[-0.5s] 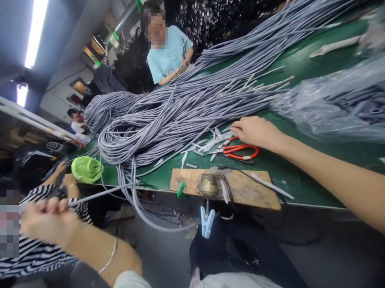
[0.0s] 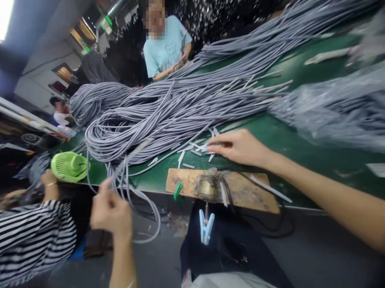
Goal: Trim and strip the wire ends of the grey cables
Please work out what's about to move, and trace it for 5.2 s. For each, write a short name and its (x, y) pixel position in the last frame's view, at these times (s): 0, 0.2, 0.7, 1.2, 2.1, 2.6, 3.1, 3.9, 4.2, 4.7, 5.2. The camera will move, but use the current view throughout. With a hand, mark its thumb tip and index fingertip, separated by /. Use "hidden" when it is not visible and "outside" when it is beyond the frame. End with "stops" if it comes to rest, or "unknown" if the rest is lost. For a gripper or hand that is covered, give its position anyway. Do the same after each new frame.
grey cable with stripped end: hidden (182, 155) (229, 125) (224, 123) (221, 128) (219, 125) (219, 125) (219, 128) (220, 128) (214, 123) (216, 127)
right hand: (209, 148)/(207, 147) (210, 147)/(196, 144) (240, 106)/(233, 121) (238, 106)/(238, 119) (223, 129)/(221, 143) (220, 137)/(216, 147) (227, 127)/(229, 141) (225, 128)/(224, 140) (224, 128)/(225, 143) (227, 127)/(227, 139) (224, 129)/(226, 142)

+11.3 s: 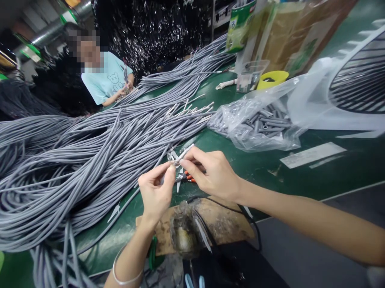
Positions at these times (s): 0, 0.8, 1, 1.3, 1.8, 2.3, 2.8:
grey cable with stripped end: (174, 163) (172, 162) (177, 161) (165, 153) (172, 157) (176, 160) (173, 162)
left hand: (174, 166)/(177, 162) (173, 164)/(179, 162) (178, 167)/(181, 162) (172, 155)/(177, 160) (175, 160)/(176, 165) (177, 161)/(181, 160) (174, 164)/(177, 159)
right hand: (182, 161)/(185, 167) (178, 163)/(186, 172) (178, 159)/(186, 167) (175, 197)/(179, 203) (181, 157)/(187, 165) (179, 163)/(187, 170) (178, 166)/(183, 173)

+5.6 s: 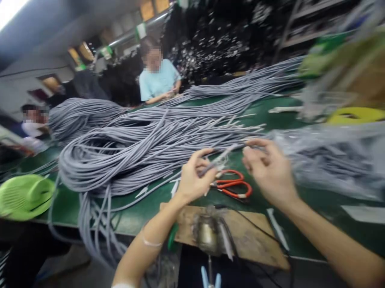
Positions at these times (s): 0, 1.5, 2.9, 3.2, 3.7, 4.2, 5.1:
grey cable with stripped end: (212, 165) (212, 158) (218, 161) (202, 152) (218, 156) (223, 160) (219, 158)
left hand: (219, 169)/(216, 153) (212, 160)/(214, 161) (217, 162)/(220, 164) (203, 155)/(208, 163) (225, 156)/(218, 165) (224, 162)/(221, 169) (222, 159)/(219, 159)

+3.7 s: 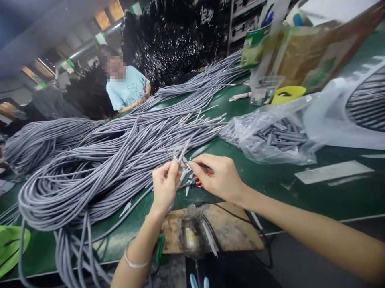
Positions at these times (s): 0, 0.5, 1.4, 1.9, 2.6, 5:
grey cable with stripped end: (179, 160) (186, 163) (181, 162) (188, 165) (172, 164) (192, 152)
left hand: (181, 161)/(183, 169) (186, 165)/(187, 172) (182, 164)/(184, 162) (185, 169)/(189, 166) (172, 165)/(172, 161) unknown
right hand: (190, 162)/(192, 171) (189, 161)/(193, 173) (192, 158)/(193, 163) (190, 161)/(194, 171) (191, 163)/(194, 170) (200, 158)/(204, 151)

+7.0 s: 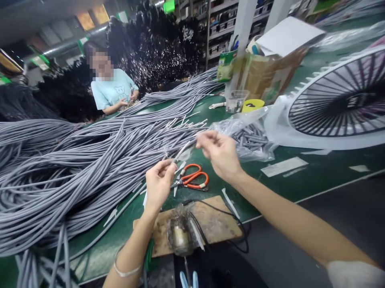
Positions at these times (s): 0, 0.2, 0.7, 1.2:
left hand: (178, 164)/(176, 163) (171, 163)/(173, 164) (167, 161)/(167, 179) (171, 162)/(172, 162)
right hand: (198, 134)/(200, 139) (188, 147)/(195, 152) (173, 168)/(175, 165) (176, 166)/(180, 169)

